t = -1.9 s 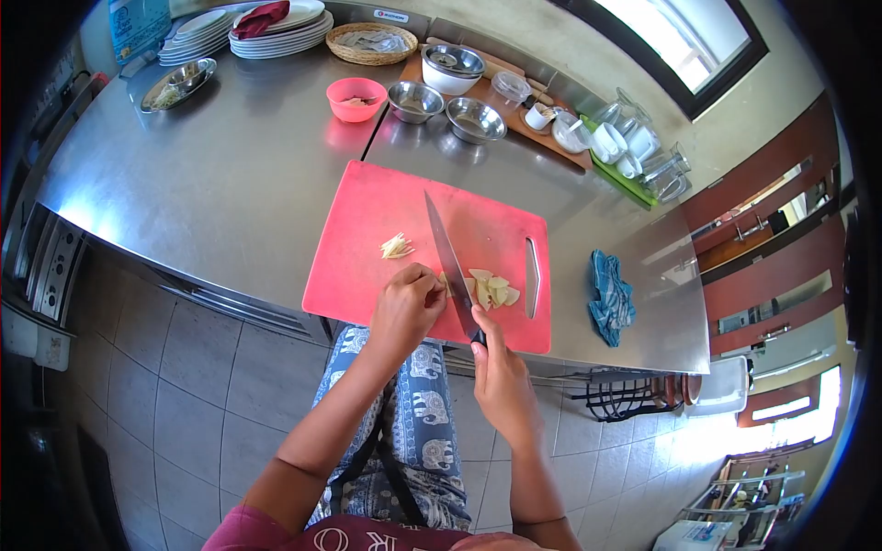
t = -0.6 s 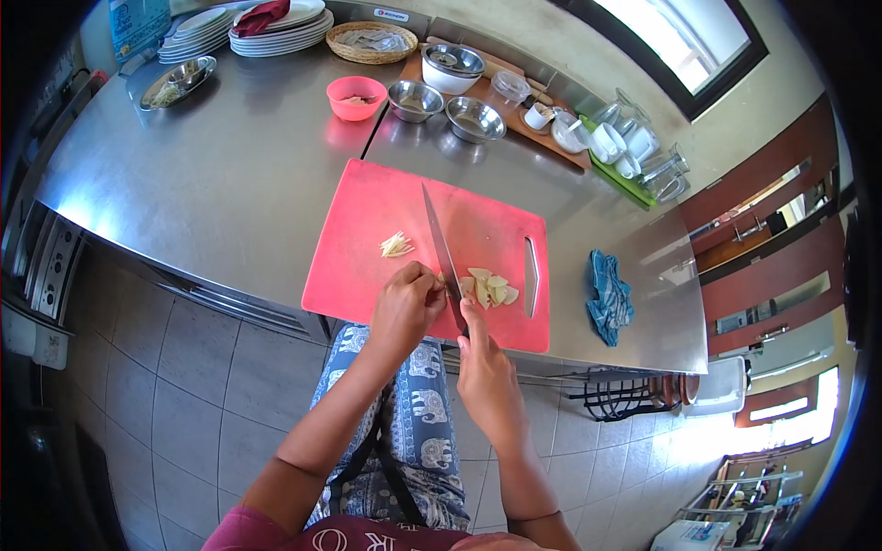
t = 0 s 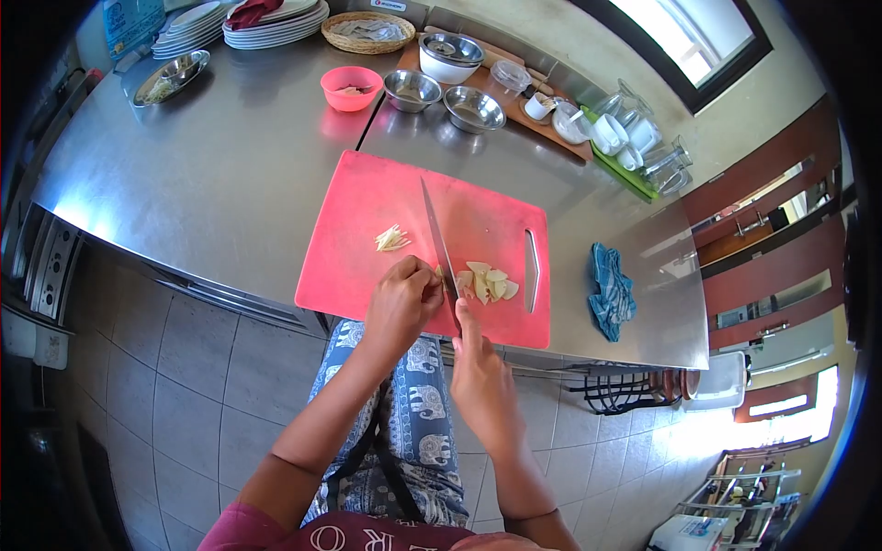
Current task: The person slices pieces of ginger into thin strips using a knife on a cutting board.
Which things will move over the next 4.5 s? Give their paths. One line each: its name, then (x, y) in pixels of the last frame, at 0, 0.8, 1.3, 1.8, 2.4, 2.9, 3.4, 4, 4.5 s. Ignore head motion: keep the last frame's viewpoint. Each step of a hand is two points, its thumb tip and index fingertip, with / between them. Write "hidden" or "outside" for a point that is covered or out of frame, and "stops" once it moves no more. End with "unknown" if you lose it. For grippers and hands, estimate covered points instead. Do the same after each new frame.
right hand: (458, 347)/(464, 308) (474, 331)/(480, 294) (476, 331)/(478, 296) (472, 335)/(480, 294) (471, 330)/(476, 293) (480, 333)/(485, 302) (475, 335)/(480, 298) (478, 341)/(487, 304) (472, 344)/(483, 305)

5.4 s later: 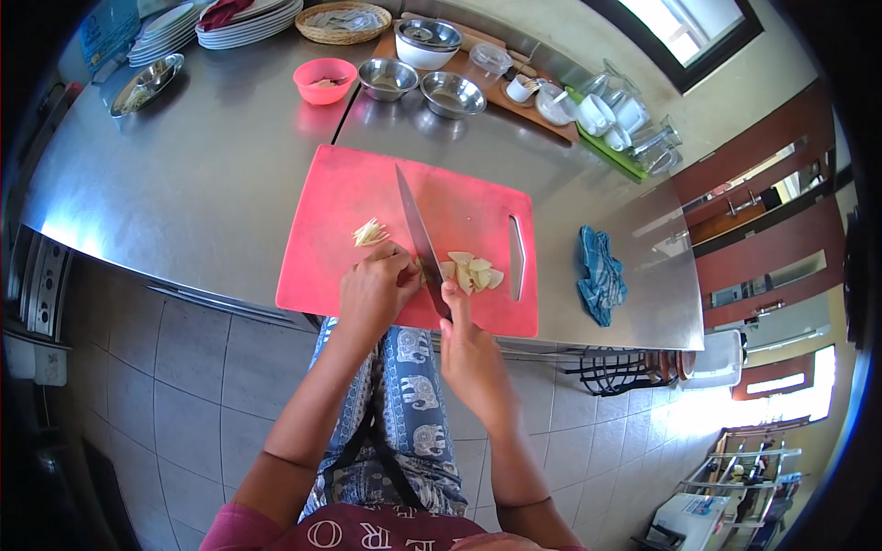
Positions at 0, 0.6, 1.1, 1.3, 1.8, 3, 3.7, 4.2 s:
right hand: (440, 324)/(451, 285) (446, 330)/(454, 292) (444, 330)/(453, 291) (441, 331)/(451, 291) (460, 320)/(464, 286) (449, 331)/(457, 292) (432, 310)/(441, 273) (444, 322)/(452, 287)

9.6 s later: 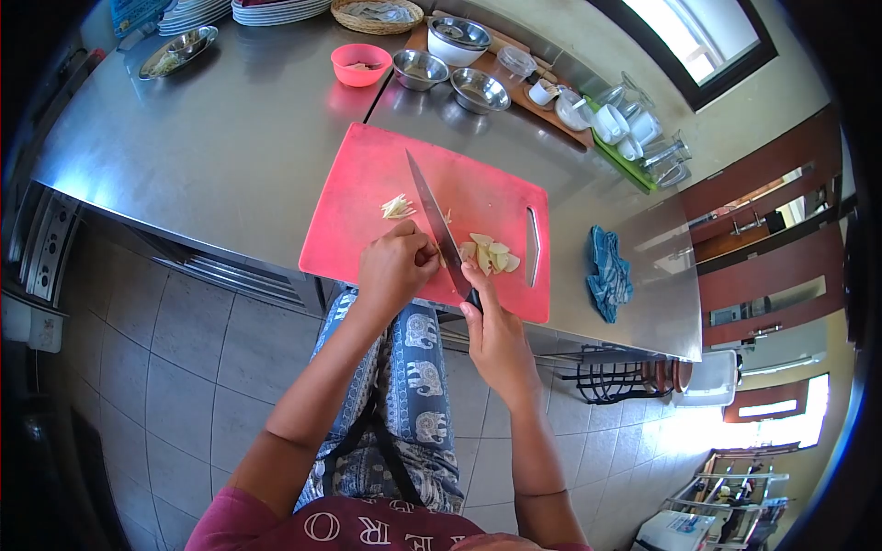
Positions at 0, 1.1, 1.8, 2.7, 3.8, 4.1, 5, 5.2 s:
right hand: (465, 304)/(472, 261) (484, 311)/(486, 273) (482, 304)/(484, 264) (486, 302)/(483, 265) (478, 297)/(479, 261) stops

